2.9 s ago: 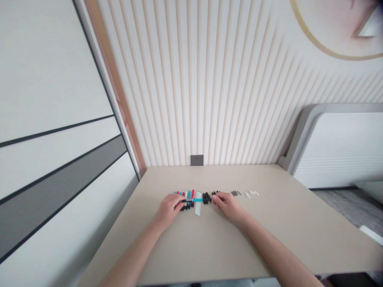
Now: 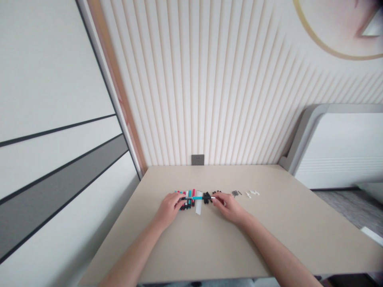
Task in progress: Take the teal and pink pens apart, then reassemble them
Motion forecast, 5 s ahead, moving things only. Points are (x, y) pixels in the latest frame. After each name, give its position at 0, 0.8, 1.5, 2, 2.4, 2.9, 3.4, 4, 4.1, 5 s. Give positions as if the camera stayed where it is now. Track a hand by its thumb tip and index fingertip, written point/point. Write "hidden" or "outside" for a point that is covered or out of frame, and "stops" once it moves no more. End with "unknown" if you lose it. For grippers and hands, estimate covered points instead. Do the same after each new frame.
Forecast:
teal pen with black grip: (198, 198) (198, 199) (199, 199) (198, 199) (198, 199) (199, 201) (199, 200) (194, 201) (193, 201) (199, 188)
left hand: (185, 200)/(186, 199) (185, 201)/(187, 199) (186, 202)/(187, 201) (186, 202)/(187, 201) (186, 202)/(187, 201) (187, 203)/(189, 202) (188, 204)/(188, 203) (182, 197)/(185, 192) (181, 197)/(184, 189) (185, 190)/(185, 181)
right hand: (214, 200)/(213, 204) (214, 201)/(217, 211) (214, 200)/(214, 205) (213, 199)/(211, 200) (214, 199)/(212, 200) (216, 199)/(218, 209) (215, 198)/(215, 203) (210, 211)/(210, 216) (209, 213)/(209, 217) (213, 196)/(211, 203)

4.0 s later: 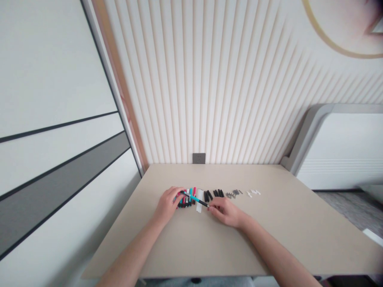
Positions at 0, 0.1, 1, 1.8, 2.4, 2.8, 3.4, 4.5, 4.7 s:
teal pen with black grip: (195, 199) (194, 199) (200, 185) (202, 186) (205, 186) (205, 185) (205, 185) (220, 178) (255, 164)
left hand: (183, 195)/(186, 190) (182, 194)/(186, 187) (186, 188)/(187, 179) (187, 187)/(187, 182) (190, 193)/(193, 184) (190, 193)/(192, 182) (190, 191)/(191, 180) (186, 187)/(187, 184) (189, 190)/(192, 189)
right hand: (211, 210)/(211, 214) (210, 211)/(210, 215) (214, 195)/(212, 201) (215, 191)/(213, 190) (218, 190)/(216, 189) (218, 190)/(216, 188) (218, 190)/(215, 188) (232, 181)/(228, 180) (262, 170)/(261, 170)

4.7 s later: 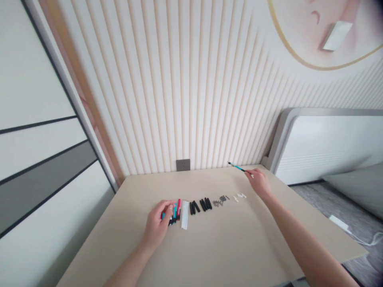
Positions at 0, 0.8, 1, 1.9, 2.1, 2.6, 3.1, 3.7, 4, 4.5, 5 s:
teal pen with black grip: (239, 168) (257, 170) stops
left hand: (172, 207)/(175, 204) (177, 213)/(182, 211) (176, 212)/(181, 209) (161, 203)/(164, 202) (161, 204)/(163, 199) (177, 228)/(182, 204) (178, 222)/(183, 207) (178, 222)/(183, 210) (177, 223)/(182, 207) (175, 223)/(178, 202) (178, 226)/(178, 201)
right hand: (246, 174)/(245, 173) (262, 175)/(262, 177) (262, 176)/(263, 177) (265, 177)/(265, 179) (266, 177)/(266, 177) (234, 175)/(231, 170) (228, 185)/(224, 183) (223, 189)/(219, 188) (222, 189)/(218, 189) stops

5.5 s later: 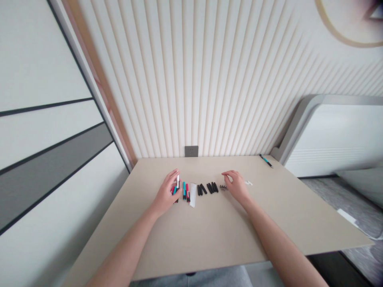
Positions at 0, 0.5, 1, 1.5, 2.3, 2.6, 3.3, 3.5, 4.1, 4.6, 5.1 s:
white pen barrel with black clip: (178, 182) (179, 178) (184, 182) (188, 186) (191, 191) (192, 193) (187, 186) (188, 188) stops
small white pen plunger: (241, 185) (241, 185) (241, 185) (226, 178) (199, 191) hidden hidden hidden hidden hidden hidden
white ink refill: hidden hidden hidden hidden hidden hidden hidden hidden (195, 200) (196, 207) (194, 212)
left hand: (181, 187)/(181, 173) (179, 183)/(181, 175) (181, 185)/(185, 181) (184, 188)/(187, 186) (187, 192)/(190, 191) (188, 194)/(191, 192) (184, 188)/(186, 187) (184, 188)/(187, 188) (185, 189)/(187, 189) (185, 190)/(188, 189) (187, 192)/(189, 191)
right hand: (226, 177)/(222, 176) (246, 176)/(244, 176) (242, 183)/(242, 185) (226, 177)/(225, 179) (202, 193)/(199, 190) (200, 196)/(197, 191) (197, 206)/(193, 208) (196, 207)/(192, 208) (197, 213)/(194, 214) (197, 211)/(193, 211) (194, 214)/(193, 213)

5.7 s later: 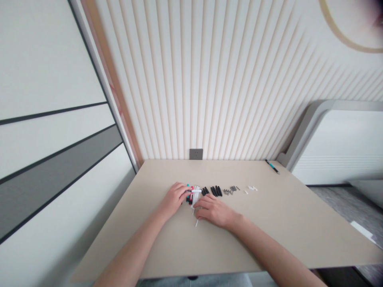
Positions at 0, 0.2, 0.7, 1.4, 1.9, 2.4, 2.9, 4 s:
white ink refill: (198, 217) (198, 214) (208, 189) (208, 191) (207, 192) (202, 189) (201, 183) (202, 185)
right hand: (198, 219)/(198, 218) (199, 216)/(198, 216) (215, 192)/(209, 191) (211, 195)/(208, 187) (213, 193)/(212, 194) (212, 192)/(209, 193) (212, 196)/(207, 193) (198, 219)/(193, 209)

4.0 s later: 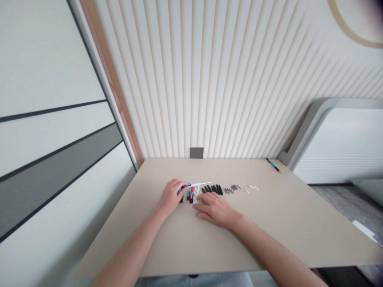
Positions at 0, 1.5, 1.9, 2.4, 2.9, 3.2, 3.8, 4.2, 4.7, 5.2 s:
small metal spring: (239, 187) (239, 187) (239, 187) (239, 187) (239, 186) (239, 181) (218, 184) stops
right hand: (199, 217)/(193, 208) (208, 194)/(209, 195) (236, 182)/(234, 182) (242, 184)/(239, 185) (240, 186)/(238, 186) (239, 181)/(236, 183) (220, 186)/(217, 184) (218, 188)/(215, 186) stops

